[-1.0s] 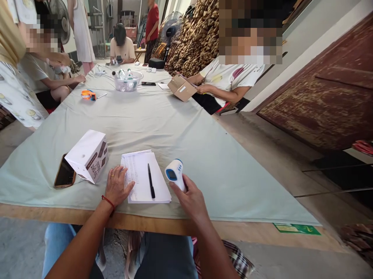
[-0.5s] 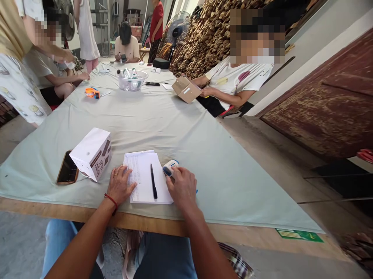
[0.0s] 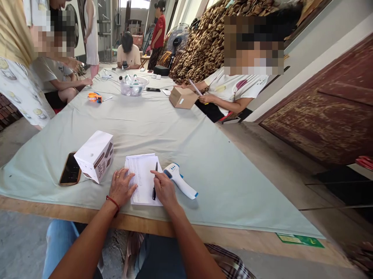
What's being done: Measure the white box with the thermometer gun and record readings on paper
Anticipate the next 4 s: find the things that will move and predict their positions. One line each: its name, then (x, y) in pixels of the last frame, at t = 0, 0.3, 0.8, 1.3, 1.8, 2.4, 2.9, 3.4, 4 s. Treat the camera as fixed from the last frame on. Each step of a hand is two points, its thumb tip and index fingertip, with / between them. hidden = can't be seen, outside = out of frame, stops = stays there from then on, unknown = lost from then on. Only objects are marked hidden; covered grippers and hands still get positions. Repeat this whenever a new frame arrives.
black pen: (155, 181) (166, 190) (168, 187) (164, 189) stops
right hand: (156, 178)/(150, 171) (158, 179)/(156, 176) (150, 184)/(150, 186) (148, 187)/(148, 189) stops

